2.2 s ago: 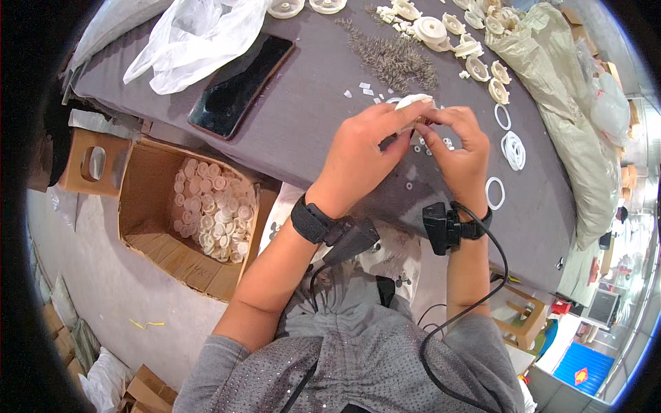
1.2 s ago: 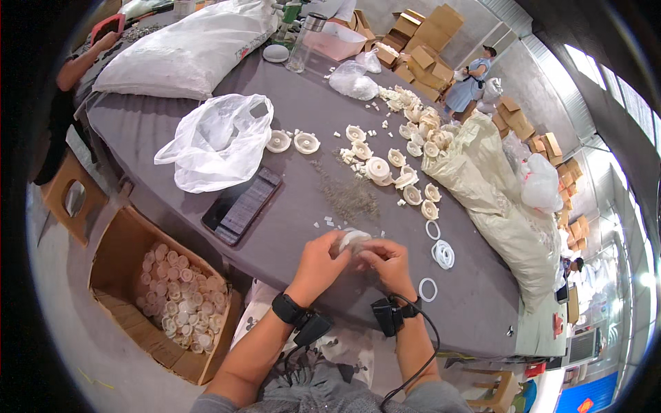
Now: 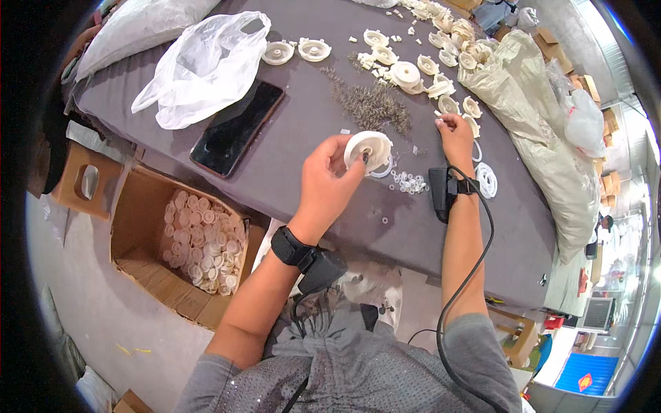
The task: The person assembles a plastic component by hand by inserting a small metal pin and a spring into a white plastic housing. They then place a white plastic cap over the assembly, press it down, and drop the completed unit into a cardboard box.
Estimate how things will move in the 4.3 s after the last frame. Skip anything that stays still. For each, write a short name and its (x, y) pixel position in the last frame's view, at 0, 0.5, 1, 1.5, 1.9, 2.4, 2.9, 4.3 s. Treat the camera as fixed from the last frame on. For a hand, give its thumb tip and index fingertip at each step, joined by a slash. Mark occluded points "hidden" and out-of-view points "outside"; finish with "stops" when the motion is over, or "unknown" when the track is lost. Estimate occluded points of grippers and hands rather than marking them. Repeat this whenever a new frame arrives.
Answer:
white round plastic housing: (369, 151) (362, 144) (370, 148) (372, 146) (369, 149) (361, 147) (362, 148) (356, 145)
small white plastic pin: (439, 122) (391, 150) (373, 164) (374, 155) (370, 155) (365, 154) (365, 153) (357, 151)
left hand: (362, 160)/(358, 142) (357, 153)/(351, 134) (362, 159)/(359, 143) (372, 163)/(366, 144) (374, 166)/(364, 151) (376, 160)/(358, 142) stops
right hand: (439, 122)/(442, 120) (391, 162)/(393, 146) (377, 174)/(379, 164) (381, 158)/(379, 151) (377, 157)/(390, 155) (376, 158)/(370, 150) (374, 158)/(371, 152) (371, 157)/(365, 149)

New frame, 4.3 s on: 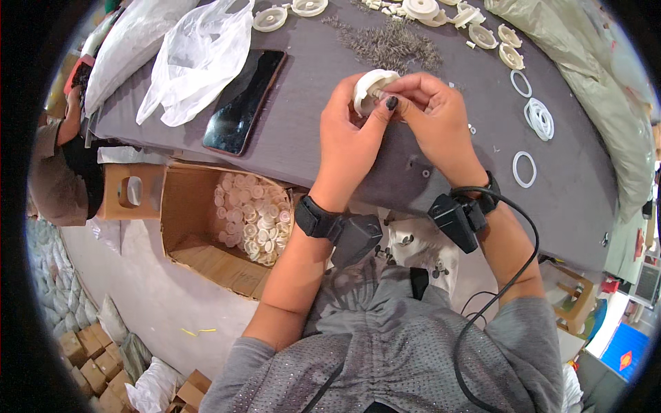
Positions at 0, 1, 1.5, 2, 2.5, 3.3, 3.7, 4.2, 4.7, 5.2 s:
white round plastic housing: (374, 89) (364, 100) (370, 93) (369, 94) (373, 138) (344, 169) (346, 177) (344, 163) (288, 35) (279, 33)
left hand: (396, 101)/(379, 79) (366, 96)/(371, 86) (363, 92)/(364, 73) (364, 94)/(363, 70) (355, 137)/(378, 95) (347, 147)/(340, 127) (351, 162)/(344, 136) (333, 154)/(337, 110) (291, 41)/(292, 28) (317, 31)/(318, 14)
right hand: (395, 100)/(387, 91) (427, 87)/(431, 73) (475, 124)/(475, 118) (472, 116)/(474, 113) (402, 126)/(397, 121) (391, 147)/(385, 137) (390, 161)/(388, 147) (386, 153)/(390, 151) (426, 96)/(415, 111) (463, 67)/(449, 77)

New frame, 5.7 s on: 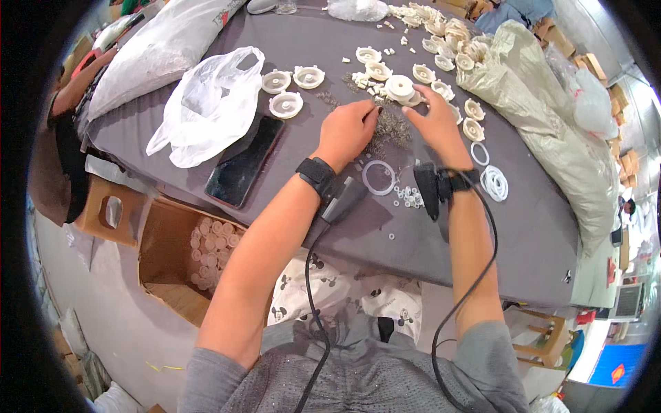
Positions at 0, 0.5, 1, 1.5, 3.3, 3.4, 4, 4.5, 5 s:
white round plastic housing: (400, 88) (404, 86) (373, 105) (387, 119) (384, 107) (383, 105) (387, 110) (401, 116) (404, 119)
small white plastic pin: (438, 121) (438, 121) (438, 121) (438, 121) (438, 121) (438, 121) (439, 121) (400, 133) (405, 130)
left hand: (376, 112)/(366, 115) (376, 107)/(375, 90) (372, 105)/(368, 95) (385, 118)/(384, 116) (379, 112)/(388, 103) (378, 109)/(386, 101) (382, 113)/(386, 100) (397, 123)/(401, 107) (396, 127)/(404, 110)
right hand: (407, 108)/(416, 87) (403, 95)/(419, 77) (435, 143)/(430, 144) (423, 153)/(421, 150) (430, 160)/(432, 153) (431, 158)/(433, 151) (438, 120)/(440, 120) (399, 139)/(406, 132) (411, 134)/(408, 128)

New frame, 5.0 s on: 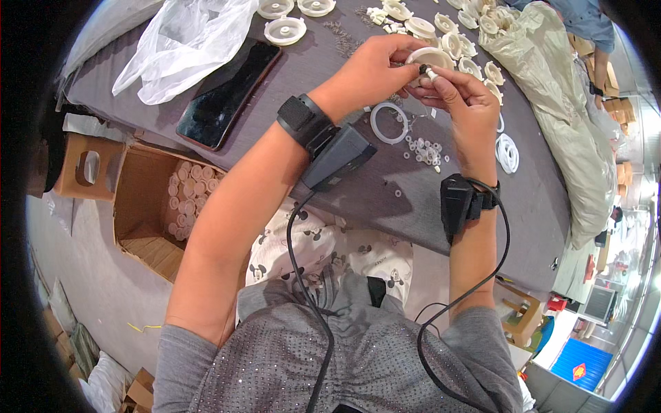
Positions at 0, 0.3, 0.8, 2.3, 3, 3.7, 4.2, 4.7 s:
left hand: (418, 70)/(429, 54) (419, 70)/(429, 53) (426, 77)/(429, 56) (436, 85)/(431, 63) (428, 86)/(430, 72) (432, 90)/(427, 69) (433, 92)/(429, 74) (424, 91)/(424, 72)

